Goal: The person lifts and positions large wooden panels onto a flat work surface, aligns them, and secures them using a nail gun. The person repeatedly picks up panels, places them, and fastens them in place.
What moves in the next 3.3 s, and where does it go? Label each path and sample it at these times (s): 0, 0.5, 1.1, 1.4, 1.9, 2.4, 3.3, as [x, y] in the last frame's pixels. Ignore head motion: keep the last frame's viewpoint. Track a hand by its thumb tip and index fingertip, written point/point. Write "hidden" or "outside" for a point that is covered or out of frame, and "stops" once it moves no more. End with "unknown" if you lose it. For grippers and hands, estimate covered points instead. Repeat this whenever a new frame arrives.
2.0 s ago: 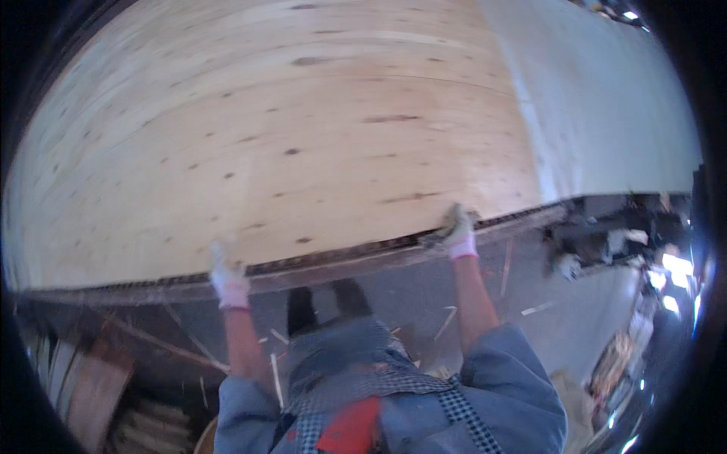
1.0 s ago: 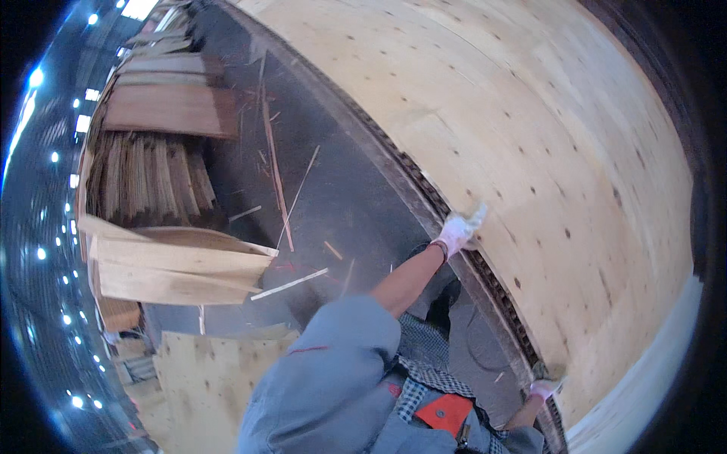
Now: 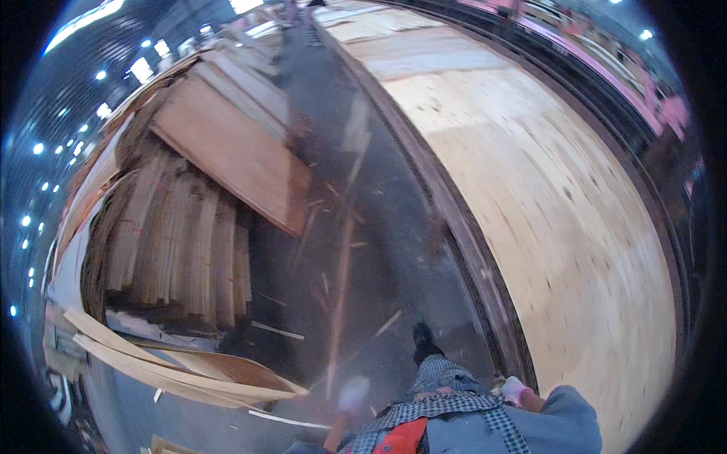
reddish veneer sheets: [233, 153] [233, 153] [237, 135] [234, 124] [242, 106] [263, 91] [262, 84]
tape-wrapped veneer knife: [500, 386] [416, 204] [402, 150] [396, 130] [324, 136] [324, 127] [323, 109]
left hand: [367, 390]/[367, 379] [311, 334]/[304, 341] [217, 140]/[204, 151] [224, 137]/[219, 146] [252, 122]/[247, 130] [274, 98]/[274, 107] [288, 73]/[286, 80]
right hand: [497, 395]/[493, 395] [413, 211]/[414, 212] [417, 169]/[418, 172] [391, 132]/[391, 137] [325, 141]/[322, 142] [293, 141]/[294, 132] [321, 114]/[323, 100]

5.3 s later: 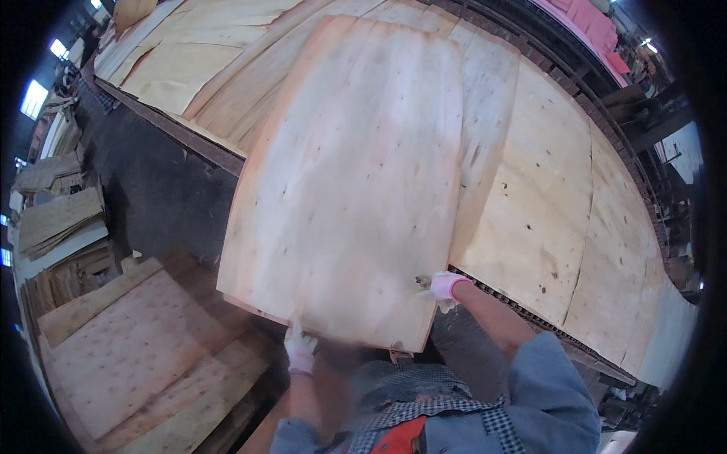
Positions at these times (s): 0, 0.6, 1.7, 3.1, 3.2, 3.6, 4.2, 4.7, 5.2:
pale pinkish-white veneer sheet: [350, 182] [367, 198] [537, 204] [587, 286] [587, 286] [583, 308] [555, 255] [549, 201] [538, 211]
reddish veneer sheets: [244, 304] [389, 160] stops
tape-wrapped veneer knife: [429, 284] [461, 324] [604, 260] [539, 344] [547, 372] [533, 414] [504, 403] [540, 348] [531, 348]
left hand: [293, 317]/[299, 318] [316, 360]/[323, 359] [447, 302]/[447, 296] [466, 337]/[460, 328] [480, 352]/[475, 345] [518, 376]/[515, 370] [435, 337]/[426, 326] [464, 253]/[451, 241] [458, 245]/[446, 234]
right hand: [423, 299]/[437, 301] [452, 310]/[441, 313] [594, 259]/[592, 254] [537, 352]/[533, 341] [541, 373]/[544, 357] [543, 406]/[542, 402] [515, 386]/[514, 382] [549, 332]/[548, 330] [544, 330]/[542, 329]

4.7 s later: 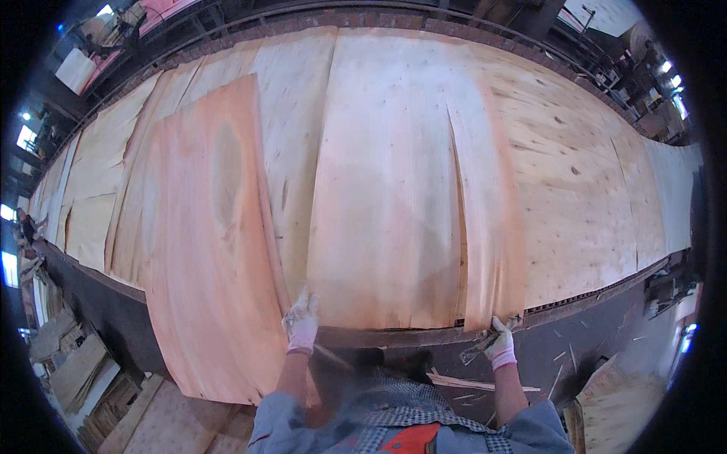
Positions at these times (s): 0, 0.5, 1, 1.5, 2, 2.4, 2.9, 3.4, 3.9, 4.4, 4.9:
pale pinkish-white veneer sheet: [411, 176] [410, 191] [408, 224] [408, 232] [415, 240] [417, 241] [419, 250] [422, 247] [427, 247] [436, 247] [429, 248]
tape-wrapped veneer knife: [488, 338] [480, 340] [460, 327] [429, 316] [482, 325] [484, 321] [517, 298] [495, 309] [497, 307] [501, 306] [494, 296]
left hand: [316, 297]/[305, 288] [309, 291]/[299, 282] [307, 290]/[297, 282] [299, 322]/[294, 315] [455, 329]/[442, 308] [457, 313]/[438, 301] [464, 323]/[459, 320] [473, 321]/[464, 319] [477, 317]/[478, 322] [473, 317]/[486, 316] [490, 320]/[485, 315]
right hand: [495, 316]/[493, 313] [490, 314]/[488, 311] [456, 331]/[464, 311] [431, 315]/[420, 302] [479, 319]/[478, 296] [473, 323]/[476, 295] [500, 304]/[497, 294] [491, 295]/[482, 286] [494, 294]/[483, 284] [497, 290]/[487, 282] [485, 293]/[477, 283]

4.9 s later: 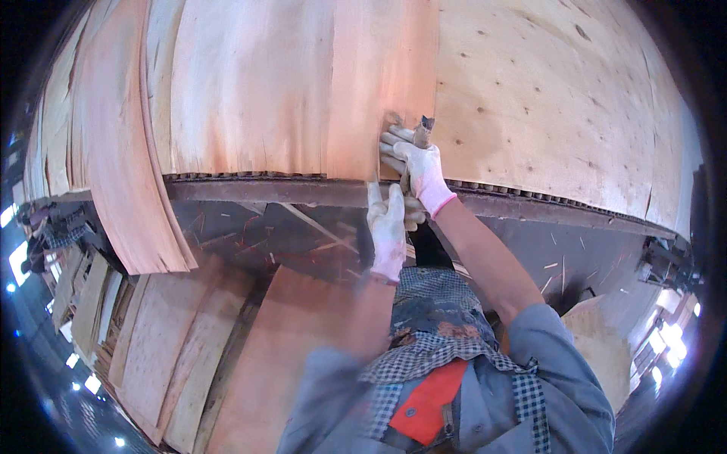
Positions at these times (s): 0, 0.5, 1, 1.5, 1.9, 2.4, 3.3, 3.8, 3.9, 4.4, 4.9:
pale pinkish-white veneer sheet: [307, 74] [303, 79] [296, 69] [307, 78] [308, 77] [305, 69] [324, 79] [332, 63] stops
tape-wrapped veneer knife: [416, 153] [421, 130] [410, 129] [426, 133] [449, 122] [394, 137] [442, 127] [422, 38] [446, 54] [452, 73] [488, 97]
left hand: [394, 186]/[393, 177] [369, 172]/[375, 188] [367, 169]/[375, 183] [363, 175]/[373, 189] [357, 164]/[369, 178] [363, 161]/[383, 189] [371, 163]/[387, 181] [353, 192]/[372, 188] [356, 193]/[358, 188] [360, 102]/[333, 91] [354, 100]/[333, 90]
right hand: [396, 145]/[392, 129] [395, 124]/[389, 126] [386, 125]/[383, 129] [408, 132]/[400, 129] [438, 90]/[428, 85] [370, 149]/[394, 145] [416, 121]/[419, 129] [408, 51]/[409, 56] [424, 67]/[427, 73] [438, 85]/[432, 75] [485, 107]/[480, 106]

